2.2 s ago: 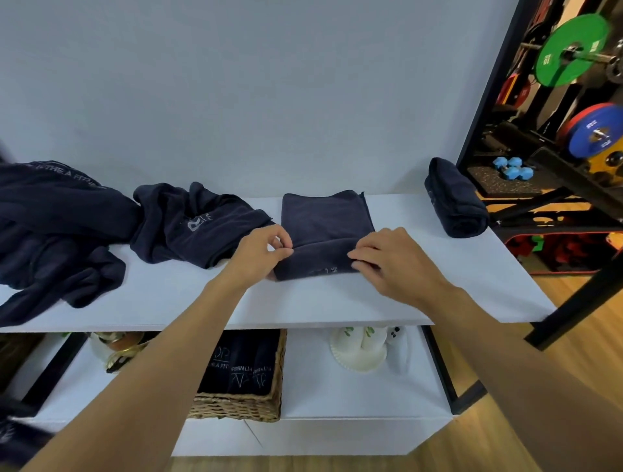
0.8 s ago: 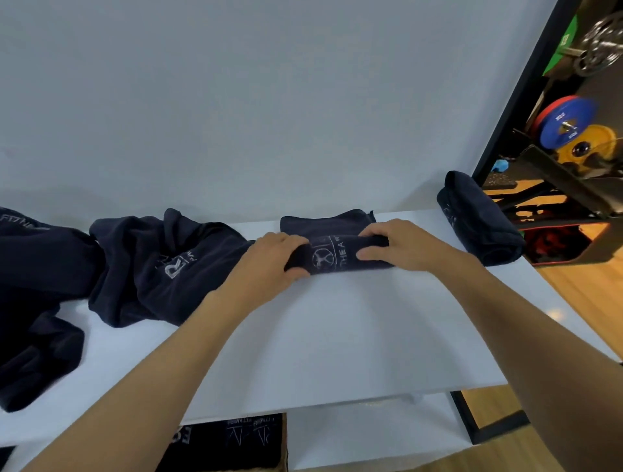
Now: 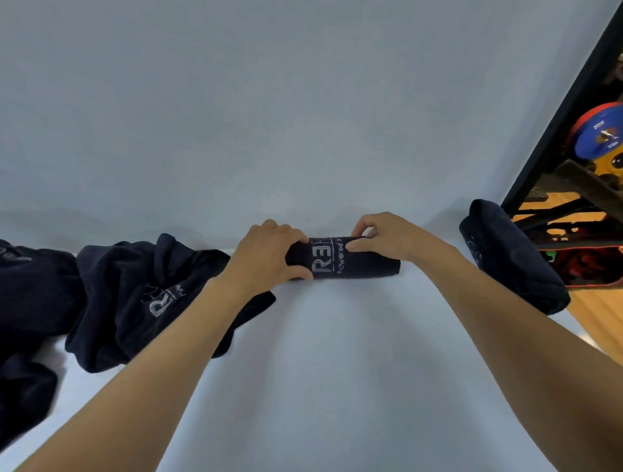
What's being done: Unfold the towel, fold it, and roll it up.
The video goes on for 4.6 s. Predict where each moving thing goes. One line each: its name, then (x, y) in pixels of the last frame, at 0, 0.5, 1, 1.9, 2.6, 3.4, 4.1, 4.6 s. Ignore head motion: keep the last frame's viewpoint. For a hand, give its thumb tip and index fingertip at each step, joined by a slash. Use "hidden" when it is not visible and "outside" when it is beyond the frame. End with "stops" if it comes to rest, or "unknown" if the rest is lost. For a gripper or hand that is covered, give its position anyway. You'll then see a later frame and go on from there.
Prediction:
navy towel: (339, 258) (329, 240) (428, 282) (467, 262) (460, 276) stops
navy towel: (156, 300) (156, 300) (156, 300) (156, 300) (148, 302) (224, 264) (249, 246) (281, 161)
left hand: (317, 273)/(309, 242) (312, 233)/(295, 214) (415, 267)/(398, 235) (453, 252)/(439, 236) (241, 298)/(226, 291) outside/(206, 19) outside (77, 108)/(86, 120)
right hand: (345, 247)/(351, 243) (332, 254)/(336, 228) (416, 254)/(430, 261) (456, 234)/(469, 225) (246, 297)/(246, 266) (203, 22)/outside outside outside

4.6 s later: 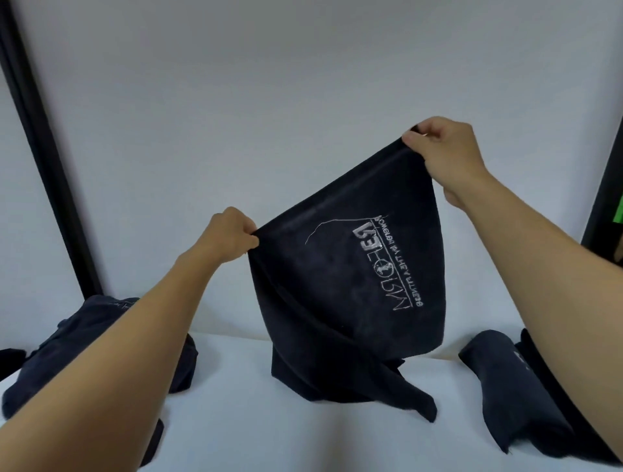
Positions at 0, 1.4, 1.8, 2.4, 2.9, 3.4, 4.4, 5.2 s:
navy towel: (355, 282) (350, 156) (324, 134) (210, 293) (300, 450) (307, 446) (277, 471) (244, 398)
left hand: (245, 244)/(247, 250) outside outside outside (233, 317)/(227, 330) (254, 329)/(251, 331) outside (103, 238)/(112, 204)
right hand: (403, 135)/(403, 138) outside outside outside (400, 340)/(409, 349) (391, 344)/(397, 348) outside (467, 199)/(459, 188)

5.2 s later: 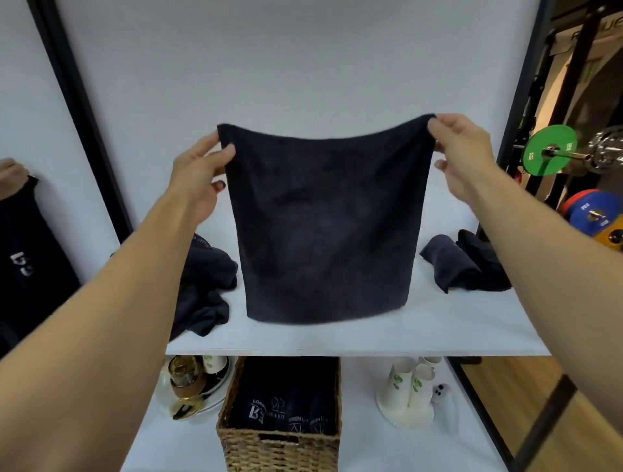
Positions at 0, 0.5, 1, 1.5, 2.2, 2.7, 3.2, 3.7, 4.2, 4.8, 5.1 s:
navy towel: (326, 226) (305, 264) (320, 208) (318, 240) (330, 257) (329, 294) (325, 295) (334, 294) (339, 308) (337, 300) (337, 302)
left hand: (234, 150)/(234, 131) (219, 124)/(211, 112) (202, 128)/(209, 117) (223, 145)/(225, 136) (235, 237)/(245, 234) (251, 266)/(256, 266) (310, 263)/(303, 255) (308, 315)/(307, 305) (330, 403)/(342, 362) (313, 318)/(318, 311) (314, 316)/(309, 309)
right hand: (429, 122)/(426, 117) (412, 151)/(409, 132) (442, 123)/(433, 107) (415, 148)/(407, 135) (425, 244)/(423, 241) (393, 258)/(390, 256) (341, 264)/(343, 253) (373, 276)/(381, 275) (374, 345)/(382, 331) (372, 330)/(362, 323) (374, 325)/(367, 317)

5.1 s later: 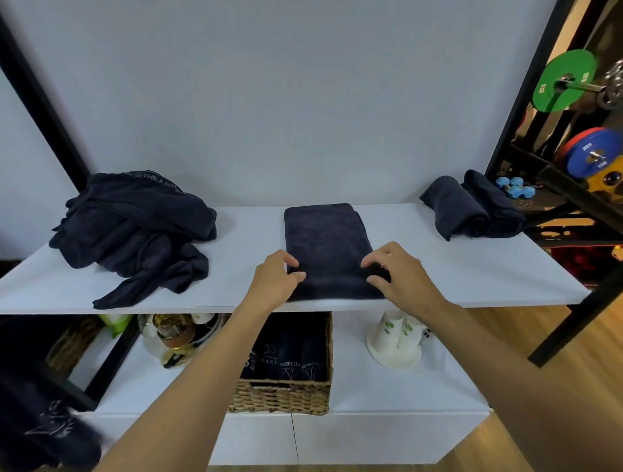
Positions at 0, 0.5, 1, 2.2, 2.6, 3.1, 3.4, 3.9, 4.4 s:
navy towel: (329, 253) (330, 253) (327, 244) (327, 230) (327, 227) (324, 220) (323, 217) (323, 210) (314, 204)
left hand: (303, 270)/(297, 261) (311, 296)/(300, 282) (302, 254)/(299, 257) (295, 232)/(301, 232) (305, 245)/(302, 230) (302, 212)/(301, 212) (307, 212)/(304, 213) (306, 216)/(301, 206) (302, 198)/(294, 203)
right hand: (370, 278)/(362, 269) (368, 284)/(358, 274) (365, 251)/(358, 252) (355, 249)/(352, 236) (355, 225)/(351, 224) (346, 214)/(341, 215) (344, 206)/(342, 206) (336, 205)/(336, 205) (324, 213)/(329, 198)

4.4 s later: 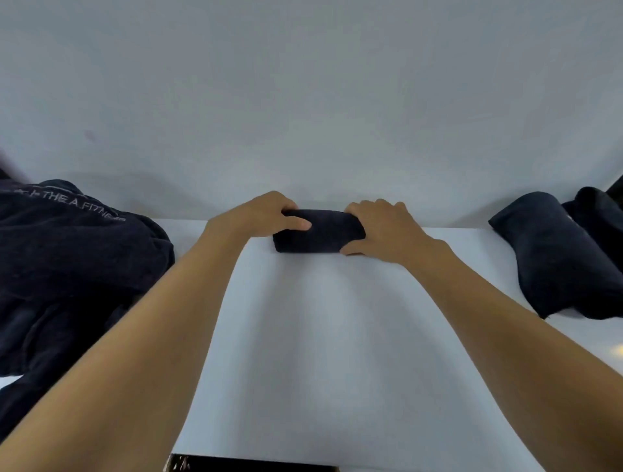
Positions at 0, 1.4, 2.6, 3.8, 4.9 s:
navy towel: (326, 232) (544, 248) hidden hidden (573, 293)
navy towel: (49, 360) hidden (87, 352) (39, 148) (378, 78)
left hand: (308, 222)/(296, 227) (498, 251)/(492, 229) (43, 350)/(31, 340) outside unknown
right hand: (340, 247)/(349, 221) (517, 235)/(522, 230) (127, 327)/(140, 323) outside outside

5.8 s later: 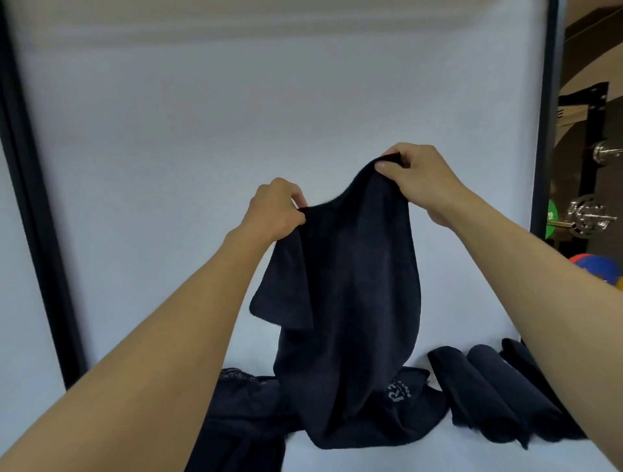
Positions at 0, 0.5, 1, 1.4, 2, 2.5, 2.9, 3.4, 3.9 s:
navy towel: (350, 311) (357, 305) (343, 186) (369, 177) (370, 454) outside (368, 471) outside outside
left hand: (298, 217)/(303, 210) (266, 240)/(261, 237) (253, 34)/(257, 30) outside (255, 316)/(248, 316) (302, 355)/(297, 355) (312, 396)/(308, 384) outside outside
right hand: (379, 161)/(375, 166) (439, 183)/(434, 185) (457, 27)/(452, 18) outside (499, 320)/(507, 328) (426, 348)/(436, 356) (420, 407)/(413, 399) outside outside

